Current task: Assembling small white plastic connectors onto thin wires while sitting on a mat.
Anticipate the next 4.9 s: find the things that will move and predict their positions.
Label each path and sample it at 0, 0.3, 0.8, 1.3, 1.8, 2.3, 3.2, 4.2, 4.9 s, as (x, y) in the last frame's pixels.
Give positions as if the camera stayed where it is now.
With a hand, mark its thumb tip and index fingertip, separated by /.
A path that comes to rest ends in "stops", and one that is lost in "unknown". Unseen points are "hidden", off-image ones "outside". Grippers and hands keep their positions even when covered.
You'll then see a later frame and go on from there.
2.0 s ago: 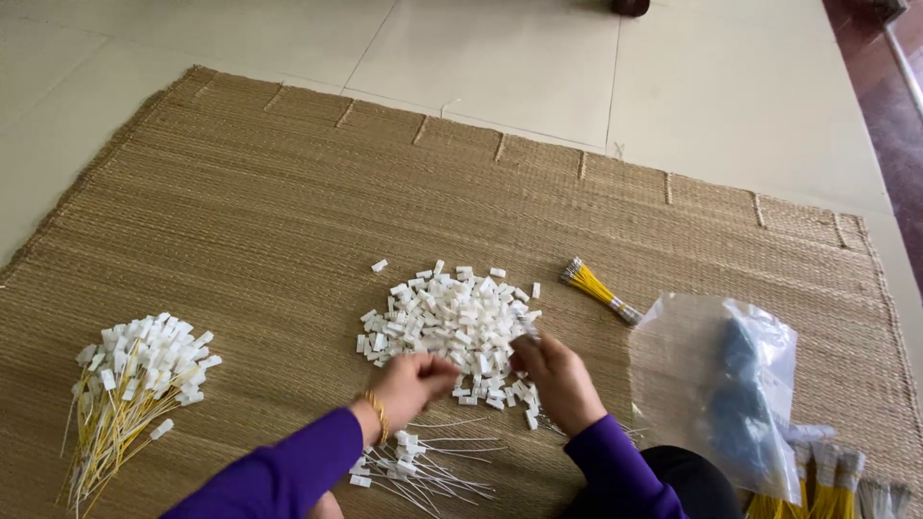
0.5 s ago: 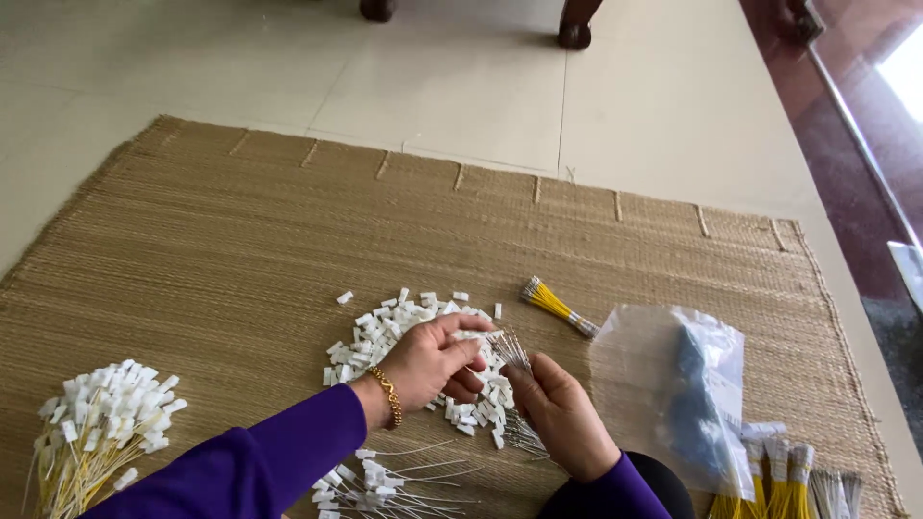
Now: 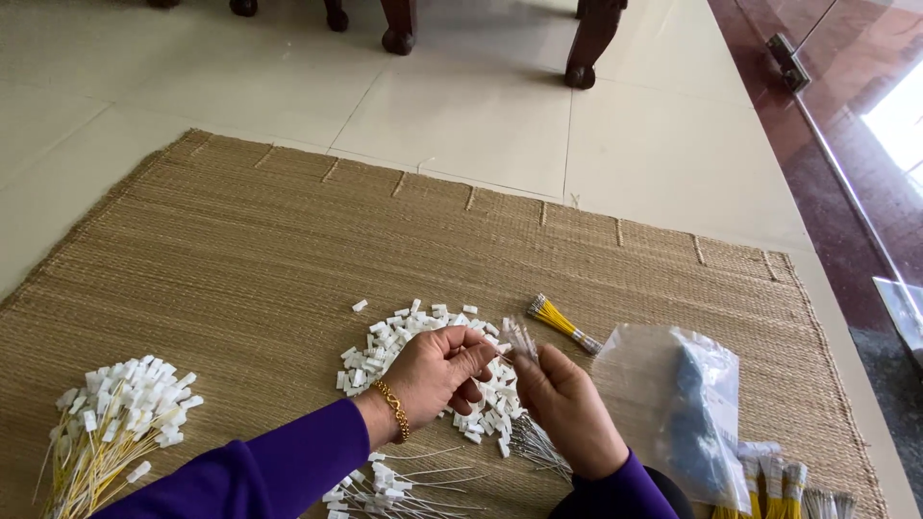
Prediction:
bunch of thin white wires: (522, 343) (526, 343) (531, 340) (520, 336) (524, 336) (512, 343) (499, 349) (518, 366) (532, 352)
small white plastic connector: (490, 342) (481, 341) (465, 340) (475, 331) (476, 335) (478, 339) (476, 346) hidden hidden
left hand: (490, 354)/(494, 361) (491, 359)/(498, 355) (473, 355)/(482, 327) (468, 334)/(469, 324) (469, 338)/(470, 327) (471, 341)/(473, 333) (466, 344)/(473, 342) (426, 398)/(424, 399) (510, 361)/(518, 352)
right hand: (517, 364)/(506, 370) (507, 368)/(503, 368) (510, 368)/(505, 366) (504, 360)/(509, 370) (509, 360)/(510, 361) (504, 361)/(513, 360) (491, 359)/(495, 357) (513, 383)/(508, 394) (530, 374)/(522, 382)

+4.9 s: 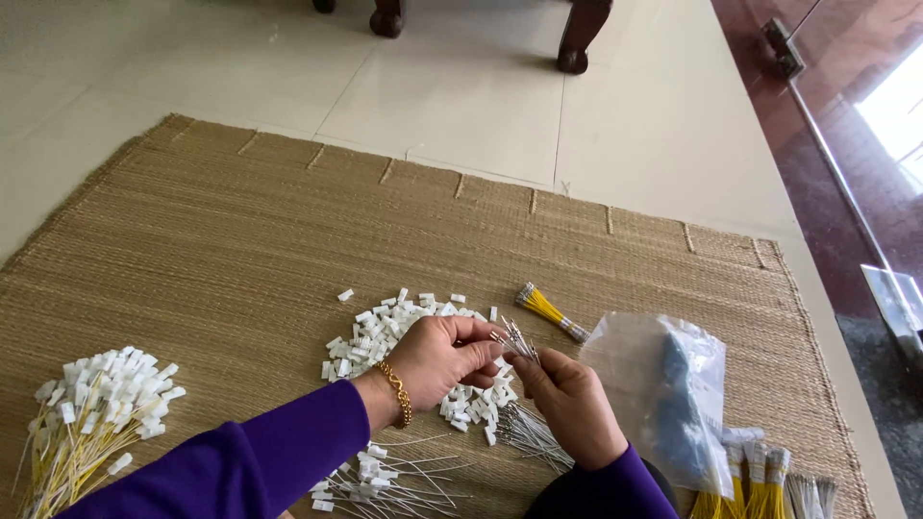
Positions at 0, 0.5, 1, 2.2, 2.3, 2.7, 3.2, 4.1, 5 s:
bunch of thin white wires: (519, 343) (524, 341) (524, 342) (520, 340) (519, 340) (514, 342) (501, 342) (523, 354) (525, 368)
left hand: (496, 352)/(505, 342) (487, 357)/(494, 352) (466, 353)/(477, 329) (460, 333)/(470, 324) (460, 330)/(470, 325) (456, 324)/(468, 330) (465, 335)/(468, 335) (412, 425)/(401, 434) (439, 386)/(448, 377)
right hand: (517, 365)/(509, 373) (506, 365)/(510, 374) (512, 361)/(522, 383) (506, 358)/(528, 386) (508, 357)/(530, 385) (502, 357)/(513, 368) (493, 361)/(501, 360) (517, 370)/(504, 375) (518, 384)/(506, 391)

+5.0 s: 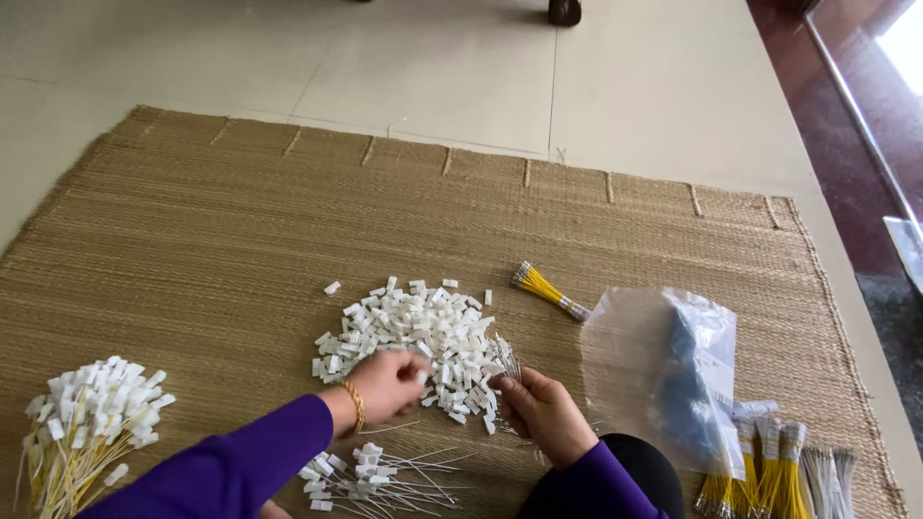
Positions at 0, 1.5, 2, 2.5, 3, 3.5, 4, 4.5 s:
bunch of thin white wires: (509, 365) (491, 346) (487, 348) (483, 354) (483, 356) (482, 357) (474, 360) (464, 354)
small white plastic connector: (421, 376) (428, 347) (434, 353) (442, 354) (440, 354) (444, 360) (444, 359) hidden
left hand: (420, 389)/(430, 378) (415, 338)/(425, 328) (420, 345)/(425, 334) (428, 353)/(429, 336) (423, 354)/(426, 337) (430, 362)/(431, 339) (429, 366)/(430, 349) (406, 369)/(410, 364)
right hand: (502, 383)/(490, 390) (470, 374)/(470, 376) (468, 372)/(469, 379) (470, 373)/(490, 400) (474, 374)/(488, 399) (472, 375)/(494, 405) (465, 374)/(482, 403) (453, 375)/(444, 374)

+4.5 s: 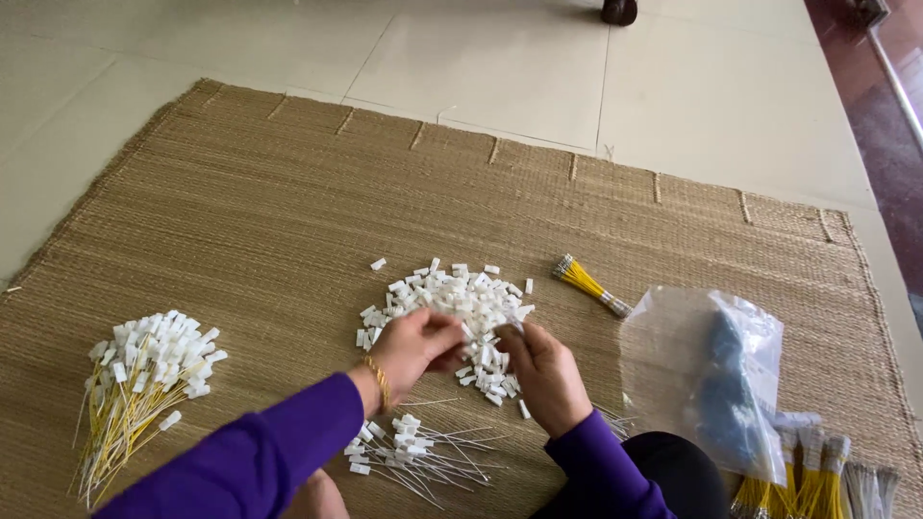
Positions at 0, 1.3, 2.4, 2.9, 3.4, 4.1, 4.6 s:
bunch of thin white wires: (515, 321) (539, 321) (520, 296) stops
left hand: (458, 331)/(461, 327) (453, 376)/(450, 367) (500, 301)/(497, 301) (498, 294)/(498, 299) (492, 296)/(493, 304) (482, 299)/(484, 299) (481, 297)/(483, 300)
right hand: (503, 340)/(494, 339) (533, 329)/(531, 344) (510, 309)/(511, 311) (510, 307)/(511, 307) (514, 307)/(520, 312) stops

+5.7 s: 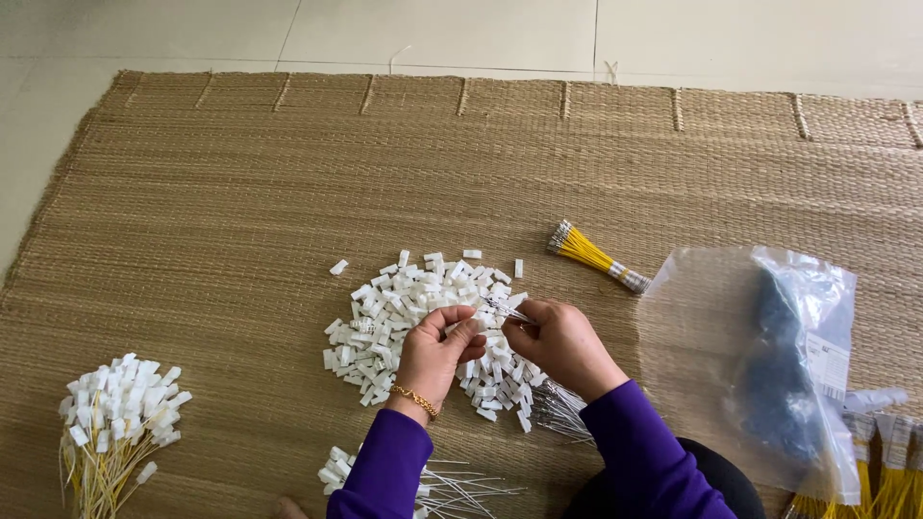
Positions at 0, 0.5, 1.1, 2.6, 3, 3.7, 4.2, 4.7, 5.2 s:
small white plastic connector: hidden hidden hidden (466, 317) (477, 313) (490, 312) (488, 317) (486, 314) (472, 313)
left hand: (473, 324)/(471, 316) (481, 318)/(479, 315) (431, 427)/(427, 425) (463, 315)/(466, 306) (464, 310)/(471, 300) (482, 311)/(485, 310) (481, 312)/(485, 314) (481, 312)/(485, 314) (459, 309)/(466, 304)
right hand: (506, 337)/(518, 331) (502, 335)/(507, 329) (509, 317)/(498, 327) (507, 327)/(507, 324) (510, 326)/(511, 321) (499, 327)/(503, 325) (503, 323)/(506, 324) (504, 322)/(511, 326) (510, 329)/(511, 325)

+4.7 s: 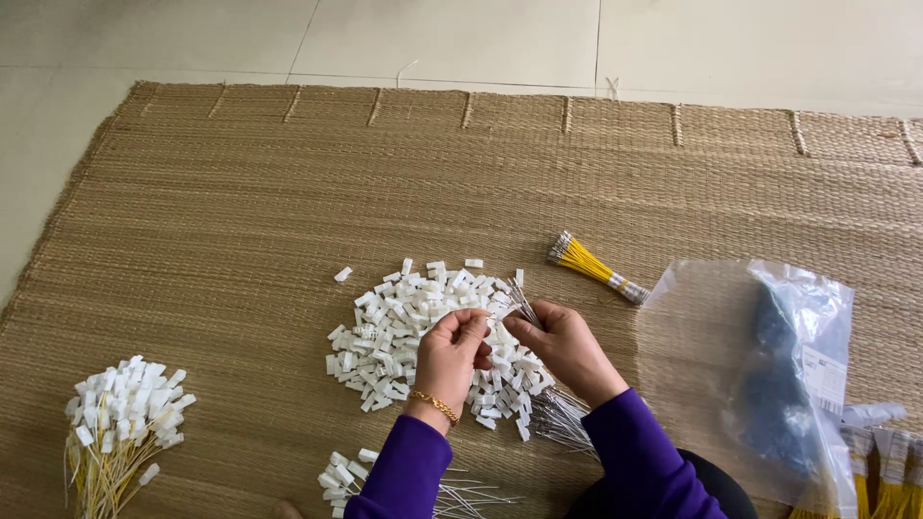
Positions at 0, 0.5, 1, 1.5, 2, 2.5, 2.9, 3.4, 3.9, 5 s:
bunch of thin white wires: (525, 307) (523, 314) (521, 311) (511, 315) (503, 319) (526, 288) (515, 294) (513, 295) (515, 296) (508, 320)
left hand: (483, 316)/(487, 318) (461, 313)/(468, 308) (464, 313)/(471, 314) (474, 317)/(479, 320) (473, 319)/(476, 322) (448, 421)/(443, 433) (409, 454)/(407, 458) (384, 458)/(393, 458) (504, 408)/(471, 392) (479, 336)/(479, 329)
right hand: (505, 327)/(512, 331) (511, 333)/(513, 329) (510, 334)/(514, 327) (503, 339)/(509, 330) (494, 338)/(500, 331) (521, 306)/(508, 313) (515, 312)/(504, 319) (512, 312)/(501, 320) (514, 305)/(511, 321) (501, 336)/(505, 336)

